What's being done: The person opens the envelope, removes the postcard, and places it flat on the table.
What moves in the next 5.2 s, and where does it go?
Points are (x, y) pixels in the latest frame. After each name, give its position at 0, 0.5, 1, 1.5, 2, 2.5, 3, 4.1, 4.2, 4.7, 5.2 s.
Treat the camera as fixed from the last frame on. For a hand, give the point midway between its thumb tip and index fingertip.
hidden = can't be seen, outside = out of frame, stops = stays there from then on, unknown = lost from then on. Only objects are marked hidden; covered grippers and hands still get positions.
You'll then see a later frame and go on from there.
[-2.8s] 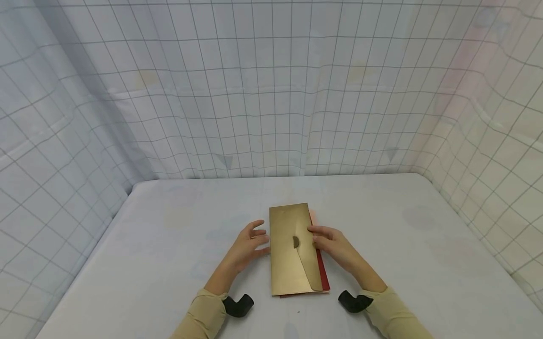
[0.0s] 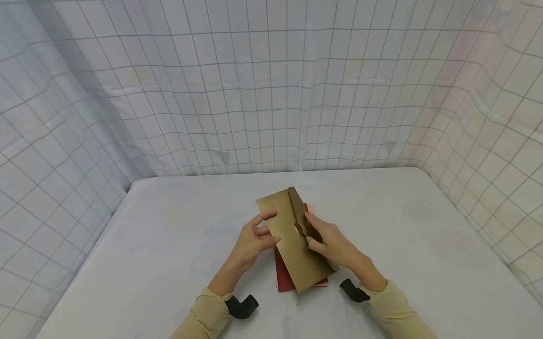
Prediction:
gold envelope: (295, 238) (293, 232) (292, 230) (288, 229) (289, 230) (290, 225) (288, 226) (300, 234) stops
left hand: (270, 225) (264, 221) (260, 217) (257, 216) (258, 215) (262, 207) (259, 208) (272, 215) (273, 216) (273, 218) (274, 222)
right hand: (298, 225) (310, 208) (315, 203) (310, 206) (307, 216) (305, 212) (301, 210) (297, 215) (297, 215) (295, 219) (295, 221)

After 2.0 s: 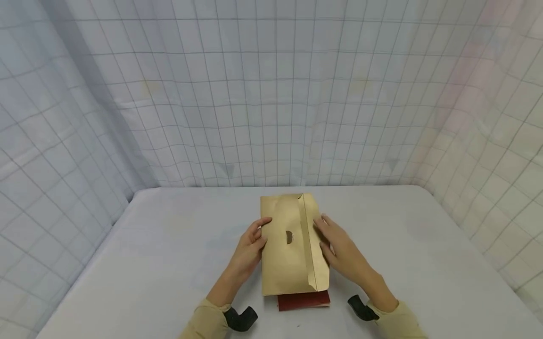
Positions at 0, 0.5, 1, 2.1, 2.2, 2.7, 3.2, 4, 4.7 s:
gold envelope: (291, 244) (292, 238) (291, 240) (302, 248) stops
left hand: (260, 227) (264, 219) (262, 220) (275, 228) (275, 229) (275, 230) stops
right hand: (310, 230) (308, 226) (304, 223) (300, 228) (300, 229) (298, 232) (298, 235) stops

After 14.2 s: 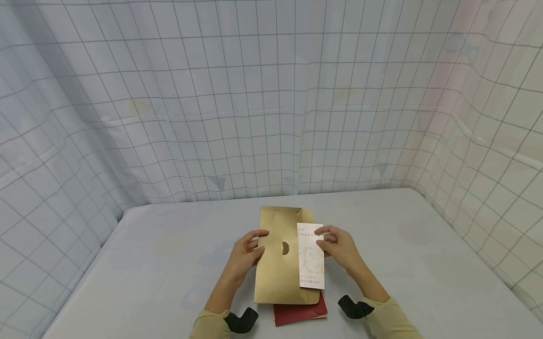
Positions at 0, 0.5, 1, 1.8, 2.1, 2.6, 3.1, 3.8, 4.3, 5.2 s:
gold envelope: (286, 254) (285, 254) (285, 254) (284, 254) (283, 253) (282, 252) (282, 252) (280, 251) (277, 251) (273, 249)
white postcard with gold lettering: (311, 255) (311, 255) (312, 254) (312, 253) (311, 252) (311, 251) (312, 250) (313, 248) stops
left hand: (259, 240) (258, 240) (257, 239) (257, 239) (256, 238) (255, 238) (255, 238) (252, 237) (250, 237) (245, 235)
right hand: (307, 238) (308, 238) (309, 237) (311, 236) (312, 235) (313, 234) (314, 233) (317, 232) (319, 231) (321, 229)

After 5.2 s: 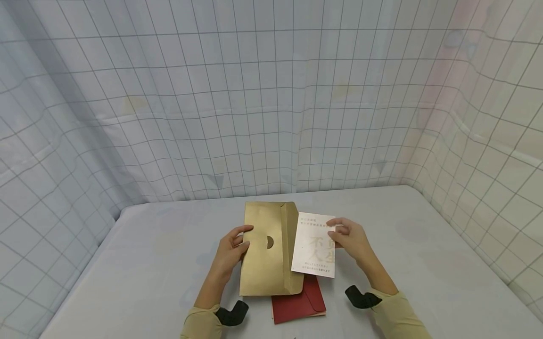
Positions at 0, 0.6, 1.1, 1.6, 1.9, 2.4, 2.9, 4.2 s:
gold envelope: (271, 248) (268, 246) (266, 245) (262, 245) (258, 243) (252, 242) (244, 242) (218, 242)
white postcard with gold lettering: (315, 244) (316, 244) (318, 244) (320, 242) (325, 240) (330, 238) (336, 238) (354, 234)
left hand: (243, 234) (240, 233) (237, 233) (233, 232) (228, 231) (222, 231) (214, 231) (187, 234)
right hand: (320, 228) (321, 228) (323, 227) (326, 226) (330, 224) (335, 223) (341, 223) (362, 222)

